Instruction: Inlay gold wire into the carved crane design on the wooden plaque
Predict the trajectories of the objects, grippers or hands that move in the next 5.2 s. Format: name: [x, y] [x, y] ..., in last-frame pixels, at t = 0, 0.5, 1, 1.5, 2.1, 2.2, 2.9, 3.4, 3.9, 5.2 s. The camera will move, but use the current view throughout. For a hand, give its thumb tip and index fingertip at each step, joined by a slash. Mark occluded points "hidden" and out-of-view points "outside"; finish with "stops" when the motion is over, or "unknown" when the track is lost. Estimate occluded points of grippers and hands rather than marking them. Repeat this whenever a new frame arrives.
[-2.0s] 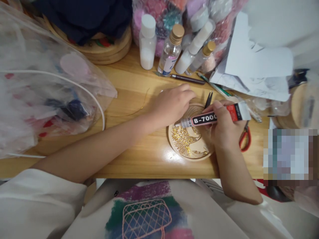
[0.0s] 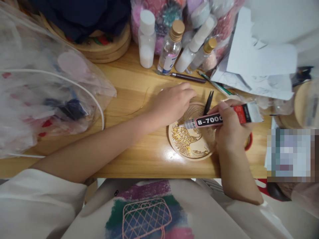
B-7000 glue tube: [220, 118] [213, 117] [215, 118] [218, 116] [219, 115] [218, 116] [215, 115] [215, 115] [222, 115] [230, 97]
left hand: [187, 99]/[194, 100] [188, 98]/[194, 100] [187, 99]/[194, 100] [187, 99]/[194, 99] [187, 98]/[193, 100] [187, 99]/[194, 100] [187, 99]/[194, 98] [187, 99]/[195, 99] [187, 98]/[194, 99] [231, 107]/[240, 89]
right hand: [219, 102]/[217, 112] [214, 101]/[210, 111] [215, 102]/[211, 112] [219, 100]/[214, 110] [220, 98]/[217, 109] [218, 99]/[216, 110] [216, 98]/[211, 109] [216, 99]/[211, 111] [222, 97]/[220, 109] [260, 86]/[240, 95]

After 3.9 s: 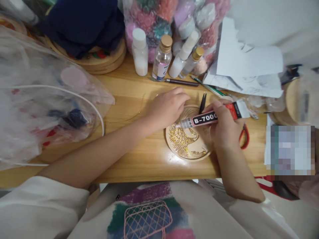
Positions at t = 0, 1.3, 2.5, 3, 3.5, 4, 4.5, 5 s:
B-7000 glue tube: [214, 116] [211, 100] [136, 87] [145, 86] [136, 87] stops
short gold wire piece: hidden hidden hidden hidden [195, 129] [188, 131] [185, 127] [183, 126]
left hand: [182, 101]/[189, 102] [219, 109]/[227, 92] [139, 90]/[132, 88] [150, 95]/[151, 88] [188, 132]/[183, 129] [189, 135]/[184, 129] [185, 127]/[184, 130] [181, 127]/[182, 130]
right hand: [213, 99]/[212, 110] [244, 88]/[227, 97] [236, 92]/[228, 106] [241, 92]/[226, 106] [207, 120]/[199, 125] [191, 134]/[187, 135] [189, 127]/[187, 129] [186, 126]/[184, 128]

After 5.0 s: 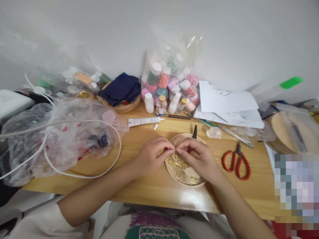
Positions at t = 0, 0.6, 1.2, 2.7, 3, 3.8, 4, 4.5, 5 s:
black tweezers: [195, 132] [195, 132] [195, 132] [194, 139] [198, 132] [191, 153] [188, 153] [188, 154] [190, 158]
left hand: [174, 150]/[175, 152] [173, 152]/[173, 153] [170, 151]/[172, 151] [166, 143]/[168, 144] [167, 146]/[169, 147] [168, 145]/[170, 147] [167, 146]/[170, 148] stops
right hand: [177, 149]/[177, 151] [178, 153]/[177, 155] [178, 153]/[176, 153] [195, 136]/[192, 131] [197, 130]/[190, 126] [183, 153]/[178, 146] [181, 154]/[175, 149] [181, 154]/[175, 150] [182, 157]/[176, 153]

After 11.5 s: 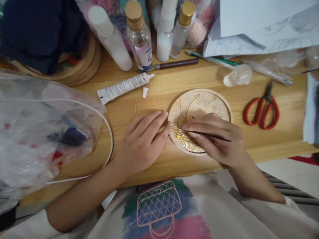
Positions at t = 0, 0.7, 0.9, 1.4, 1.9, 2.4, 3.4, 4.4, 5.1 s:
black tweezers: [206, 135] [206, 135] [206, 135] [205, 135] [205, 136] [209, 135] [208, 134] [243, 116] [246, 123]
left hand: [165, 135]/[172, 126] [163, 134]/[174, 118] [164, 135]/[173, 119] [166, 138]/[175, 127] [168, 138]/[174, 128] [169, 137]/[174, 127] [168, 138]/[175, 128] [159, 130]/[160, 121] [136, 107]/[131, 93]
right hand: [192, 136]/[183, 131] [192, 135]/[184, 131] [191, 135]/[183, 131] [191, 135]/[184, 131] [192, 135]/[184, 131] [194, 135]/[185, 130] [195, 134]/[184, 129] [221, 116]/[218, 110] [225, 125]/[221, 121]

